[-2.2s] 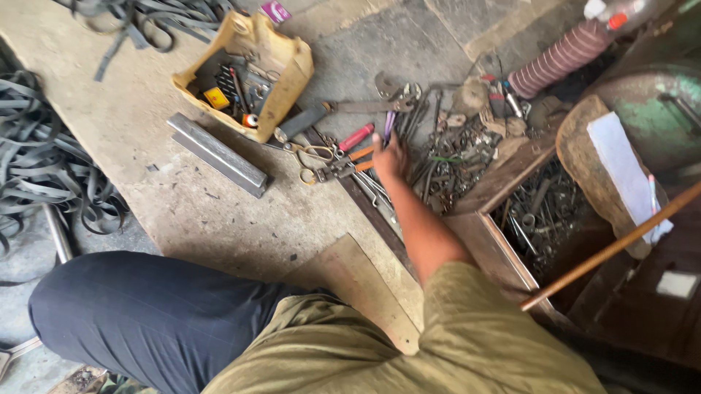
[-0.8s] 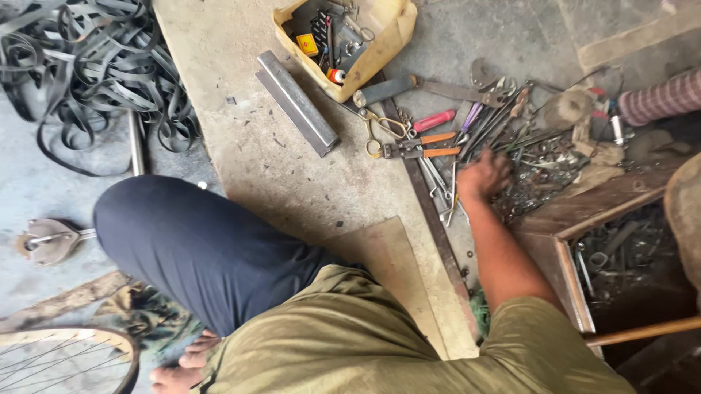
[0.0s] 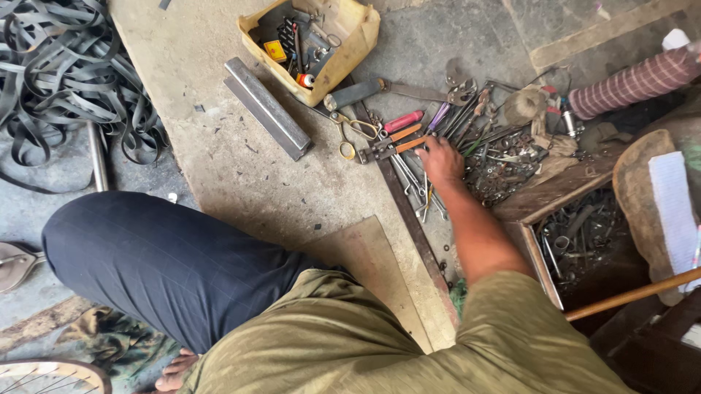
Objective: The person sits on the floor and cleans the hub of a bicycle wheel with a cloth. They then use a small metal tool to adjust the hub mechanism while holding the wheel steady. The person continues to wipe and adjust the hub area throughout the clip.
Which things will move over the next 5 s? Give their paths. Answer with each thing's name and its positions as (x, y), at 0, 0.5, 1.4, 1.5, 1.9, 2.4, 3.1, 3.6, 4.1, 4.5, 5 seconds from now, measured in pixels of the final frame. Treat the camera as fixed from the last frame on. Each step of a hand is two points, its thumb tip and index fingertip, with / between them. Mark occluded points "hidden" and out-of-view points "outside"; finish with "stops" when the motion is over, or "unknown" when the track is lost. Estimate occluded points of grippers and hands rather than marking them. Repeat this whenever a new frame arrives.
spoked bicycle wheel: (49, 381) (44, 386) outside outside outside outside outside outside outside outside outside
small bent wire tool: hidden hidden (332, 177) (316, 177) (314, 183) (222, 90) outside outside outside outside outside
left hand: (168, 354)/(158, 345) (173, 353)/(160, 345) (185, 350)/(168, 339) (191, 347)/(173, 336) (207, 349)/(187, 330) unknown
right hand: (416, 152)/(426, 137) (429, 171)/(429, 165) (333, 182)/(335, 176) (316, 181)/(319, 174) (332, 198)/(335, 193) (217, 136)/(214, 129) outside outside outside outside outside

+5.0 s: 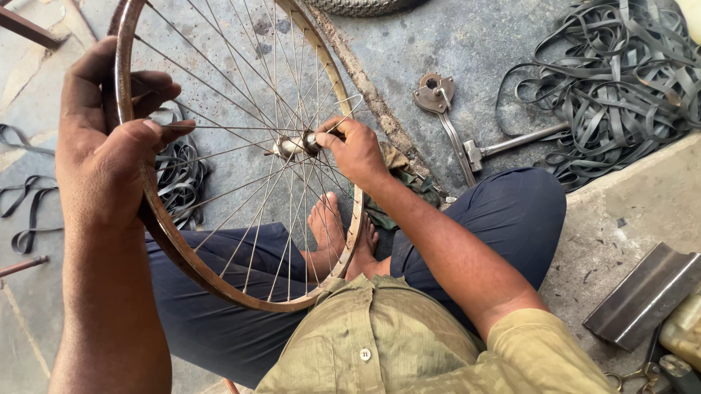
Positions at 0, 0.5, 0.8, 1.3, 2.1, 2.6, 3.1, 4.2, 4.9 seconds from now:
spoked bicycle wheel: (250, 142) (250, 143) (252, 143) (255, 142) (255, 143) (269, 141) (257, 141) (251, 136) (256, 146)
small bent wire tool: (346, 109) (347, 118) (350, 120) (355, 119) (360, 105) (337, 110) hidden (469, 7) (375, 119)
left hand: (148, 137)/(118, 44) (151, 138)/(120, 46) (154, 137)/(126, 42) (155, 132)/(126, 38) (163, 128)/(135, 34) (183, 122)/(158, 33) (167, 124)/(140, 34) (165, 124)/(140, 33) (174, 129)/(144, 37)
right hand: (321, 139)/(322, 137) (319, 133)/(322, 130) (322, 131)/(325, 129) (329, 122)/(332, 122) (359, 102)/(350, 97) (324, 124)/(331, 124) (364, 138)/(368, 144) outside (361, 110)/(347, 102)

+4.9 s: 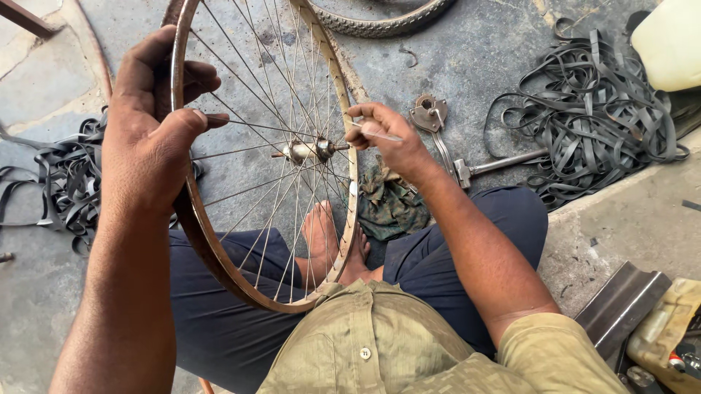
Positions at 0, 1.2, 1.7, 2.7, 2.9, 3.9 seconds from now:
spoked bicycle wheel: (269, 149) (281, 149) (291, 130) (292, 136) (297, 134) (297, 116)
small bent wire tool: (377, 132) (370, 147) (381, 123) (379, 130) (385, 130) (384, 118)
left hand: (192, 126)/(172, 35) (302, 287)/(272, 246) (266, 158)/(186, 74) (246, 197)/(200, 117) (252, 187)/(210, 106) (271, 161)/(231, 88)
right hand: (364, 123)/(351, 115) (348, 148)/(348, 142) (360, 127)/(359, 125) (358, 134)/(357, 133) (366, 136)/(363, 132) (359, 126)/(358, 125)

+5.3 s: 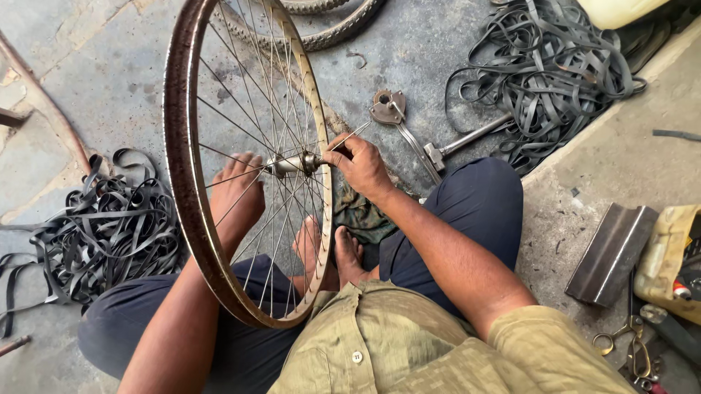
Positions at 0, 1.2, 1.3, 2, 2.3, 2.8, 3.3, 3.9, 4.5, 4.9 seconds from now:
left hand: (258, 178)/(257, 155) (267, 171)/(260, 172) (267, 172)/(260, 172) (264, 170)/(268, 167) stops
right hand: (326, 155)/(331, 151) (330, 149)/(334, 149) (329, 151)/(333, 151) (326, 150)/(331, 148) (326, 155)/(329, 152) (324, 146)/(327, 148) (322, 158)/(328, 154) (321, 146)/(326, 144) (335, 144)/(339, 143) (325, 153)/(329, 148)

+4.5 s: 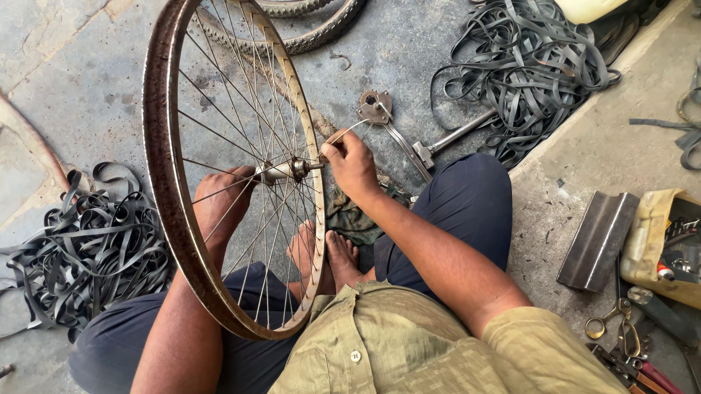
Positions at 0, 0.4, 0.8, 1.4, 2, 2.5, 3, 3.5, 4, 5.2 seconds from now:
small bent wire tool: (347, 131) (337, 136) (339, 133) (343, 132) (343, 130) (347, 137) (347, 141) (349, 141) (348, 145) (353, 159)
right hand: (323, 147)/(328, 147) (314, 158)/(318, 152) (314, 152)/(319, 149) (316, 149)/(321, 150) (320, 152)/(325, 147) (319, 152)/(325, 150) (317, 154)/(323, 152) (318, 153)/(324, 151) (318, 158)/(323, 157) (323, 171)/(329, 168)

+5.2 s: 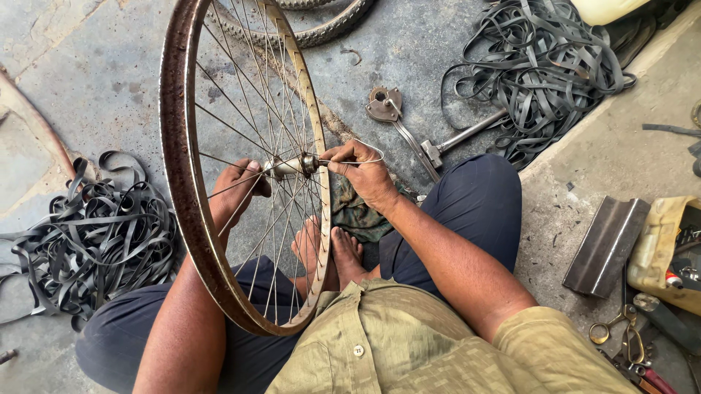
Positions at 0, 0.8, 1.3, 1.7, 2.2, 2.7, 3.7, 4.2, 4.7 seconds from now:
small bent wire tool: (361, 155) (361, 156) (361, 156) (359, 157) (355, 163) (340, 184) (359, 168) (360, 166) (353, 171)
left hand: (256, 161)/(263, 177) (253, 157)/(260, 179) (257, 158)/(264, 179) (250, 157)/(262, 181) (251, 156)/(258, 188) (250, 154)/(253, 187) (251, 153)/(262, 191) stops
right hand: (330, 167)/(336, 164) (330, 168)/(336, 164) (330, 167)/(336, 165) (330, 170)/(335, 165) (329, 173)/(333, 167) (324, 176)/(324, 171) (329, 168)/(335, 168) (330, 167)/(335, 167) (327, 169)/(330, 165)

